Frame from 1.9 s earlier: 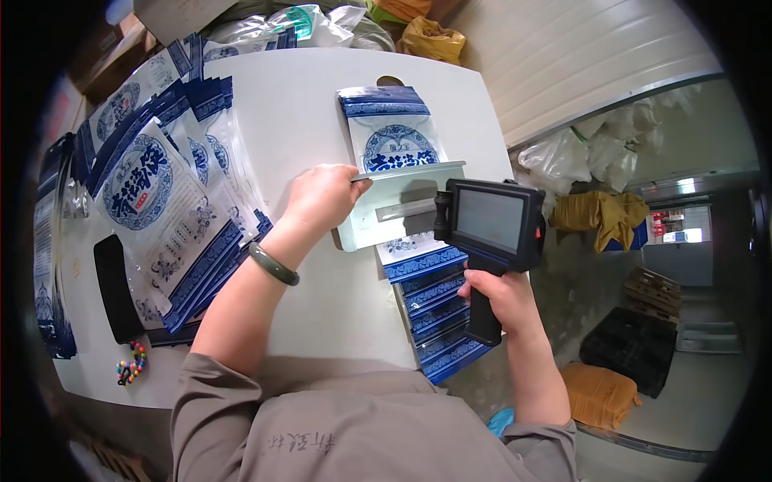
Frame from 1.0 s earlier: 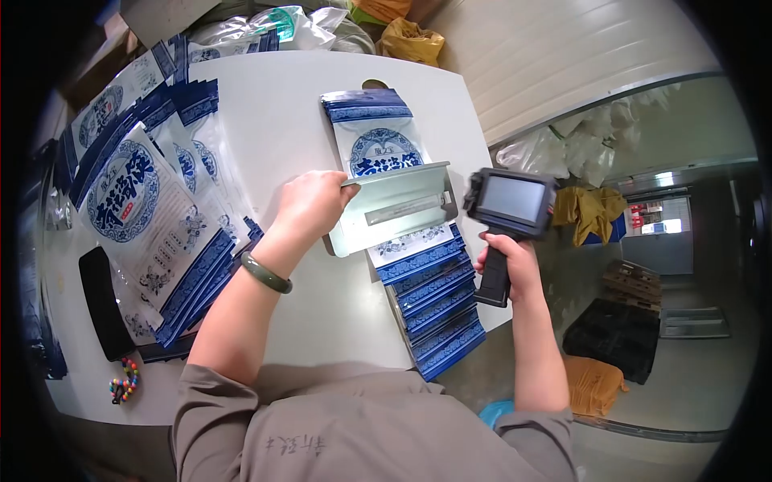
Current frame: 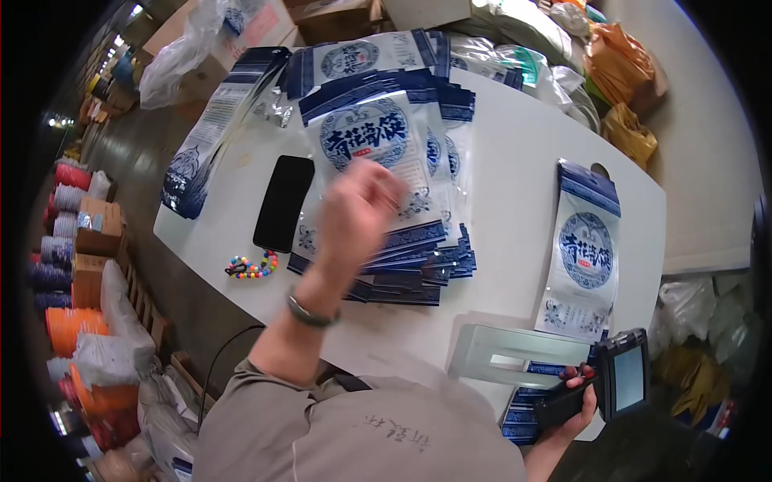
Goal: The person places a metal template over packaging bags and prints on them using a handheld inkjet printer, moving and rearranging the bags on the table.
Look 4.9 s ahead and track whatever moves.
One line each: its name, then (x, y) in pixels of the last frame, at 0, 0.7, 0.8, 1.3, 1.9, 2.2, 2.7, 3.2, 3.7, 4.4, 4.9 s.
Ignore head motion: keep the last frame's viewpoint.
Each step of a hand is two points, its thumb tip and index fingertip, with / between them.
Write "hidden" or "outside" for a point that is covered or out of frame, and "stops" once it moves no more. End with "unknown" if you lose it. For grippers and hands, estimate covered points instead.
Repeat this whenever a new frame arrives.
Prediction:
slotted metal template: (521, 359) (520, 361) (521, 363) (522, 363) (521, 360) (519, 360) (521, 357) (520, 355) (520, 357) (516, 364) (523, 376)
blue and white packaging bag: (368, 151) (351, 201) (346, 203) (349, 204) (349, 209) (287, 180) (251, 158) (235, 106) (357, 31) (364, 58) (364, 58)
left hand: (405, 182)/(389, 183) (309, 148)/(307, 126) (307, 153)/(304, 130) (307, 155)/(305, 130) (307, 155)/(306, 129) (242, 146)/(220, 115) (236, 127)/(227, 109) (215, 70)/(212, 54) (308, 46)/(301, 46) (343, 58)/(342, 54) (565, 252)/(542, 251)

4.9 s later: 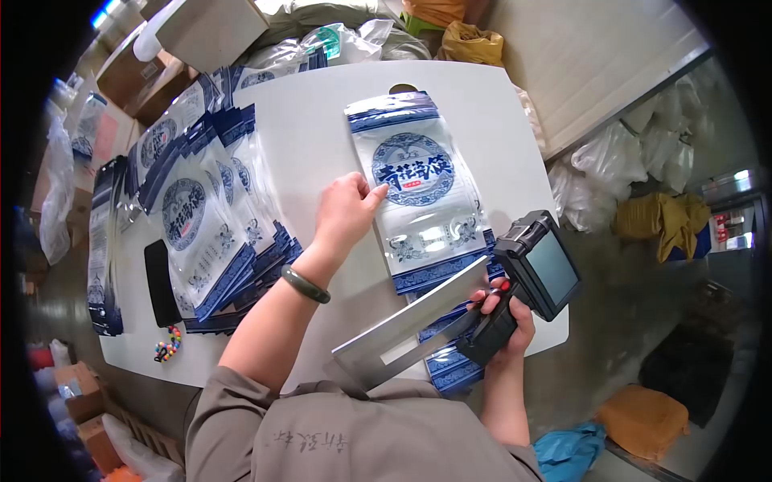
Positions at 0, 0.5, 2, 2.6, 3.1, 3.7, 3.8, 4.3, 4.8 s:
black handheld inkjet printer: (531, 275) (526, 279) (529, 286) (554, 294) (556, 287) (515, 269) (503, 264) (424, 256) (522, 226)
slotted metal template: (413, 328) (419, 332) (425, 330) (427, 330) (418, 241) (412, 236) (408, 236) (376, 245) (407, 236)
blue and white packaging bag: (419, 193) (234, 185) (196, 249) stops
blue and white packaging bag: hidden (415, 174) (435, 174) (408, 189) stops
fanned stack of blue and white bags: (449, 331) (449, 331) (453, 269) (441, 331) stops
left hand: (387, 187)/(367, 200) (203, 202)/(201, 187) (422, 226)/(395, 205) (348, 297)/(362, 280) (373, 243)/(370, 226) (377, 232)/(378, 209) (376, 232)/(377, 208) (366, 228)/(376, 208) (364, 223)/(375, 205)
right hand: (517, 301)/(498, 281) (519, 300)/(497, 281) (526, 303)/(502, 285) (540, 308)/(522, 292) (525, 308)/(513, 289) (484, 307)/(479, 290) (474, 306)/(472, 291) (417, 304)/(420, 291) (503, 260)/(504, 259)

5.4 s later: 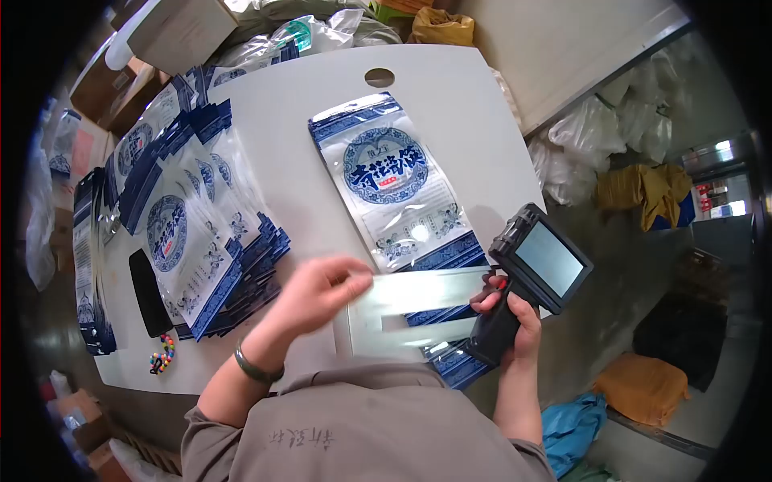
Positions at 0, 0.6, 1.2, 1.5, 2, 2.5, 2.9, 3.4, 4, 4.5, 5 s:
black handheld inkjet printer: (534, 268) (527, 268) (517, 266) (520, 264) (529, 265) (525, 262) (514, 243) (467, 218) (435, 204) (556, 235) (538, 280)
slotted metal template: (416, 313) (404, 288) (400, 289) (400, 293) (388, 212) (403, 201) (395, 203) (380, 206) (366, 226) (404, 237) (414, 317)
blue and white packaging bag: (396, 187) (395, 176) (189, 234) stops
left hand: (367, 282)/(367, 278) (356, 167)/(340, 177) (154, 250)/(132, 241) (201, 218)/(178, 203) (335, 212)/(327, 217) (361, 185)/(370, 166) (362, 186)/(377, 166) (357, 185)/(374, 166) (355, 185)/(374, 165) (366, 210)/(388, 190) (364, 175)/(339, 188)
right hand: (514, 298)/(495, 280) (501, 292)/(485, 271) (498, 287)/(480, 269) (499, 288)/(479, 271) (507, 287)/(490, 270) (497, 287)/(485, 270) (485, 282)/(476, 262) (445, 266)/(447, 256) (433, 244)/(438, 243) (527, 258)/(515, 241) (513, 308)/(495, 285)

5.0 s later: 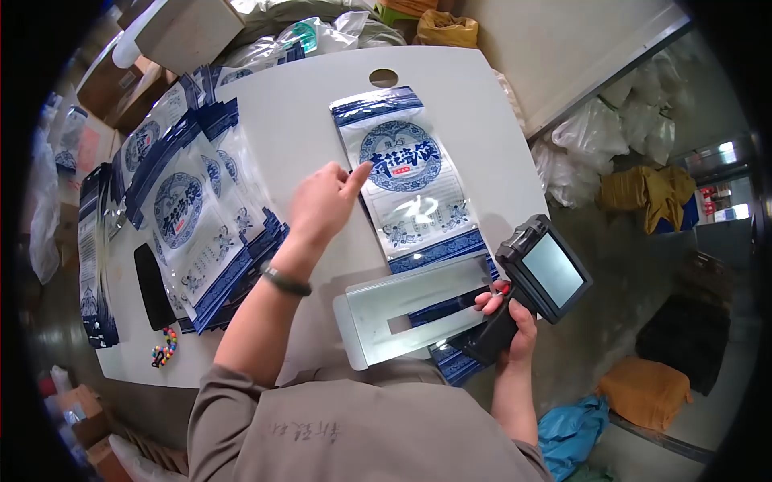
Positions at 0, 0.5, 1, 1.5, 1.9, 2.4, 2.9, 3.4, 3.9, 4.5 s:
black handheld inkjet printer: (540, 277) (536, 276) (531, 275) (536, 275) (540, 277) (532, 274) (537, 275) (457, 204) (404, 207) (552, 211)
slotted metal template: (416, 313) (413, 311) (419, 315) (416, 310) (405, 207) (402, 197) (400, 197) (379, 201) (353, 221) (402, 210)
blue and white packaging bag: (408, 178) (398, 179) (181, 202) (179, 219) stops
left hand: (369, 172)/(344, 185) (357, 167)/(346, 183) (145, 215)/(146, 215) (365, 302)/(361, 282) (350, 196)/(347, 197) (357, 183)/(350, 176) (355, 185)/(348, 174) (353, 185)/(348, 174) (352, 186)/(349, 174) (359, 193)/(355, 181)
right hand: (515, 305)/(498, 282) (515, 303)/(498, 282) (514, 302)/(495, 281) (516, 303)/(499, 283) (514, 300)/(499, 281) (503, 301)/(492, 283) (521, 305)/(499, 285) (440, 253)/(440, 247) (400, 256)/(406, 252) (523, 234)/(516, 220)

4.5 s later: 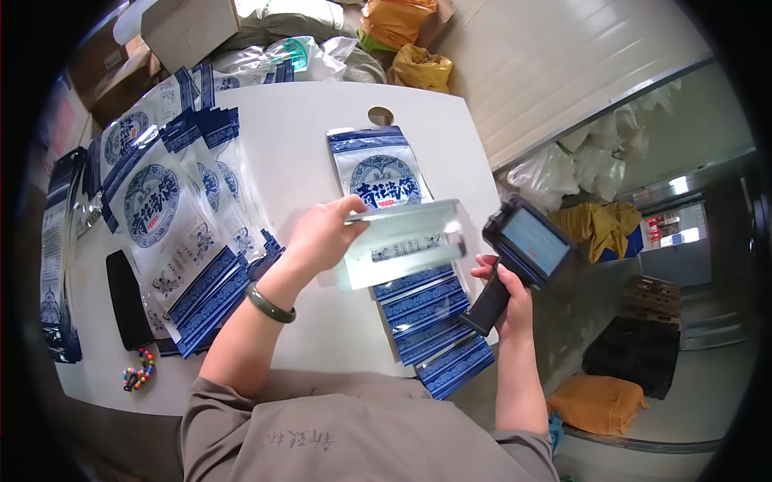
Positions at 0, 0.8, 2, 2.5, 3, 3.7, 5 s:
black handheld inkjet printer: (523, 249) (512, 295) (504, 296) (503, 295) (503, 294) (503, 292) (516, 299)
slotted metal template: (402, 245) (414, 321) (418, 327) (415, 326) (413, 327) (409, 329) (435, 315)
blue and white packaging bag: (169, 229) (169, 229) (192, 221) (178, 226) (178, 226) (178, 226) hidden
blue and white packaging bag: (386, 189) (396, 214) (103, 289) (114, 280) (109, 272) (99, 256) (207, 230)
left hand: (364, 226)/(360, 214) (364, 204)/(348, 211) (142, 201)/(133, 200) (99, 262)/(82, 282) unknown
right hand: (500, 268)/(492, 256) (491, 314)/(478, 299) stops

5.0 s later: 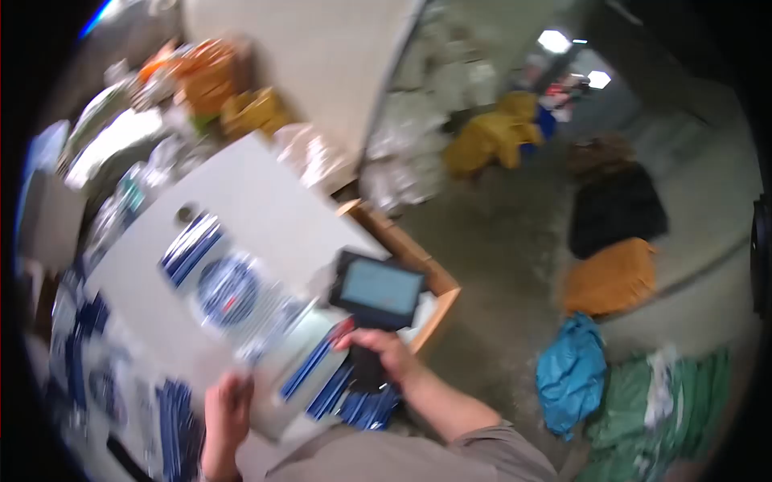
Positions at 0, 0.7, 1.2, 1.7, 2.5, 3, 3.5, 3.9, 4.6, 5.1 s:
slotted metal template: (296, 371) (249, 316) (249, 317) (249, 327) (295, 384) (296, 384) (301, 379) (301, 374) (228, 314) (237, 317)
left hand: (247, 385)/(241, 389) (215, 329)/(209, 329) (210, 330)/(204, 322) (207, 345)/(205, 343) (258, 378)/(250, 370) (255, 336)/(232, 289) (231, 334)/(217, 299) (267, 405)/(259, 389) (192, 338)/(195, 344) (203, 330)/(198, 332)
right hand: (356, 335)/(342, 335) (357, 328)/(343, 321) (360, 336)/(341, 340) (352, 340)/(332, 345) (368, 346)/(353, 332) (362, 344)/(347, 333) (366, 343)/(350, 348) (368, 339)/(350, 344) (359, 343)/(343, 331) (360, 339)/(345, 332)

